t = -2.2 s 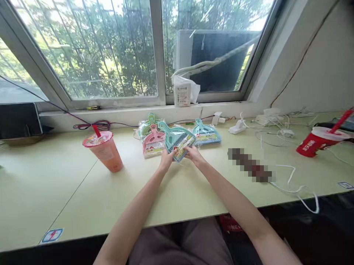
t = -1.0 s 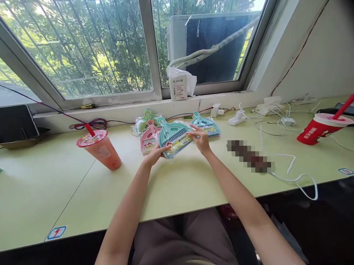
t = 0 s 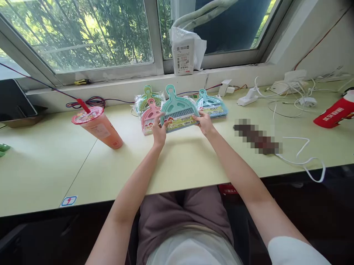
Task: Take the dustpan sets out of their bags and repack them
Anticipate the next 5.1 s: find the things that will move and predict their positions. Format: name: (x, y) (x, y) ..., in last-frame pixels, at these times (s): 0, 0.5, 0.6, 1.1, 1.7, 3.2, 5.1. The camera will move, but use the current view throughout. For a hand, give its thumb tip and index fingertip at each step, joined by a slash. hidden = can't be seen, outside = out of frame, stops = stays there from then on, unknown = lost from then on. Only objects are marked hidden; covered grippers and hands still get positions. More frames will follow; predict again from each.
teal dustpan and brush set in a clear bag: (178, 111) (174, 110) (177, 110) (176, 110) (173, 111) (211, 104) (211, 104)
yellow-green printed paper label: (149, 128) (149, 128) (149, 128) (149, 128) (149, 128) (149, 128) (166, 132)
left hand: (169, 120)/(165, 112) (162, 119)/(151, 107) (165, 117)/(152, 107) (168, 116)/(161, 109) (167, 116)/(159, 111) (148, 125)/(144, 124) unknown
right hand: (190, 114)/(192, 114) (184, 118)/(187, 113) (184, 117)/(187, 114) (187, 114)/(187, 113) (178, 119)/(179, 123) (191, 117)/(192, 124) (172, 134)/(171, 132)

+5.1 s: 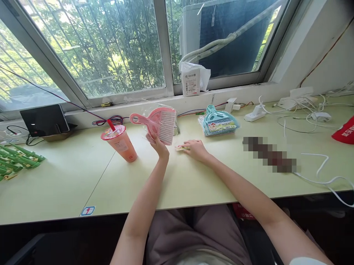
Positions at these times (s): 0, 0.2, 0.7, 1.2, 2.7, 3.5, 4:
pink dustpan: hidden (159, 123) (182, 127) (182, 131) (175, 129) (160, 125) (176, 141)
pink hand brush with white bristles: hidden (160, 124) (182, 128) (182, 132) (176, 129) (195, 136) (197, 138)
yellow-green printed paper label: (182, 148) (193, 144) stops
clear plastic bag: hidden (158, 122) (180, 126) (173, 126) (140, 139) stops
right hand: (183, 148)/(182, 146) (185, 141)/(185, 139) (192, 130)/(193, 132) (193, 132)/(194, 132) (193, 134)/(195, 126) (195, 131)/(194, 132) (197, 129)/(197, 133)

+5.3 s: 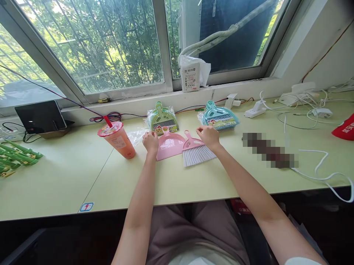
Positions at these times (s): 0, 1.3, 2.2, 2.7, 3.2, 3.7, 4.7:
pink dustpan: (170, 145) (185, 142) (187, 141) (171, 128) (173, 132) (179, 135) (192, 136)
pink hand brush with white bristles: (195, 149) (185, 141) (187, 140) (171, 129) (173, 132) (179, 135) (190, 133)
yellow-green printed paper label: (216, 152) (216, 152) (216, 152) (209, 155) (197, 155) (196, 139) (194, 147)
left hand: (155, 133)/(156, 134) (183, 134)/(184, 131) (182, 135)/(184, 134) (161, 129)/(164, 129) (167, 130)/(167, 130) (175, 131)/(177, 132) (188, 140)/(187, 135)
right hand: (198, 130)/(197, 132) (190, 130)/(190, 126) (190, 128)/(190, 128) (202, 155)/(198, 148) (189, 156)/(187, 152) (189, 130)/(188, 132) (183, 141)/(184, 137)

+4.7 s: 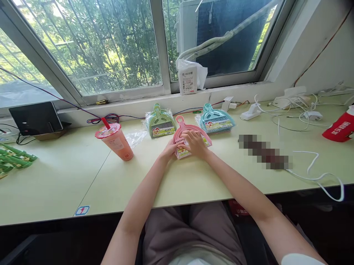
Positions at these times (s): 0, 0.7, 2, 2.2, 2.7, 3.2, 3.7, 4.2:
pink dustpan: (190, 138) (177, 130) (185, 130) (183, 131) (178, 136) (181, 131) (185, 129) (182, 134)
pink hand brush with white bristles: (188, 135) (176, 129) (183, 128) (182, 130) (177, 135) (180, 130) (184, 129) (180, 133)
yellow-green printed paper label: (191, 148) (180, 137) (184, 136) (181, 138) (176, 143) (176, 141) (173, 147) (166, 152)
clear plastic bag: (136, 138) (136, 138) (136, 126) (136, 132) (137, 140) (148, 121) (148, 128) (149, 131)
left hand: (186, 142)/(185, 136) (174, 134)/(172, 130) (145, 139)/(153, 137) (146, 140)/(150, 133) (149, 140)/(153, 136) (153, 134)/(157, 130) (159, 140)/(158, 136) (164, 140)/(165, 141)
right hand: (181, 142)/(182, 139) (184, 136)/(186, 135) (191, 136)/(193, 134) (190, 137)/(192, 134) (185, 139)/(187, 136) (188, 136)/(191, 134) (193, 138)/(194, 134) (191, 141)/(191, 136)

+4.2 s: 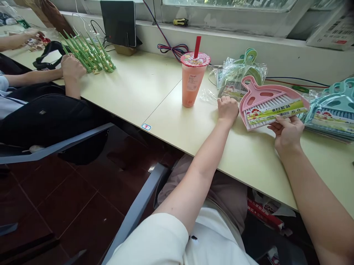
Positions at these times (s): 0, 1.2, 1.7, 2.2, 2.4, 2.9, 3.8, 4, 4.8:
pink dustpan: (269, 105) (273, 100) (279, 100) (274, 102) (264, 109) (268, 105) (278, 99) (270, 101) (285, 95)
pink hand brush with white bristles: (268, 102) (272, 98) (279, 97) (273, 101) (264, 106) (268, 103) (278, 96) (270, 98) (285, 93)
yellow-green printed paper label: (275, 114) (277, 112) (282, 109) (281, 110) (272, 115) (277, 110) (280, 109) (274, 110) (282, 108)
clear plastic bag: (230, 79) (235, 78) (236, 76) (241, 72) (240, 73) (252, 69) (288, 71) (283, 74) (292, 87)
left hand: (233, 102)/(231, 104) (233, 96)/(237, 94) (232, 101)/(235, 103) (224, 98)/(232, 89) (219, 97)/(228, 80) (233, 96)/(254, 78) (258, 84)/(241, 68) unknown
right hand: (275, 119)/(281, 114) (282, 119)/(289, 117) (287, 111)/(291, 111) (291, 110)/(293, 108) (279, 114)/(282, 111) (284, 111)/(285, 109) (285, 109)/(289, 108) (280, 109)/(282, 109) (286, 110)/(292, 108)

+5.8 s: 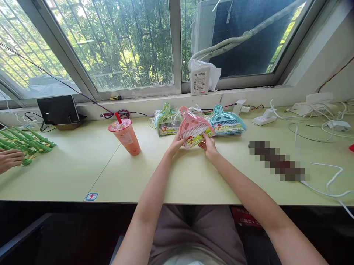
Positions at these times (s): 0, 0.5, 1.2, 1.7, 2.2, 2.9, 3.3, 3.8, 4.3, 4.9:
pink dustpan: (195, 128) (194, 128) (193, 128) (197, 127) (195, 127) (199, 124) (194, 126) (194, 125) (194, 125) (184, 124)
pink hand brush with white bristles: (194, 127) (193, 127) (192, 126) (195, 126) (194, 125) (198, 122) (193, 124) (193, 123) (193, 123) (183, 122)
yellow-green printed paper label: (199, 137) (199, 136) (197, 136) (201, 138) (199, 136) (203, 131) (199, 134) (199, 132) (198, 132) (186, 129)
clear plastic bag: (193, 127) (194, 127) (193, 127) (197, 127) (195, 127) (199, 124) (194, 126) (194, 125) (194, 125) (184, 125)
left hand: (190, 137)/(187, 129) (194, 141)/(189, 128) (191, 136)/(188, 129) (193, 138)/(190, 127) (192, 136)/(187, 128) (200, 143)/(200, 135) (193, 134)/(188, 129) (191, 131)/(188, 129) (191, 133)/(186, 129) (179, 132)/(179, 129)
right hand: (202, 133)/(203, 135) (199, 134)/(203, 136) (206, 133)/(203, 135) (210, 129)/(205, 133) (206, 129)/(202, 133) (204, 132)/(208, 130) (200, 133)/(205, 131) (201, 133)/(206, 130) (200, 132)/(202, 131) (200, 130)/(198, 130)

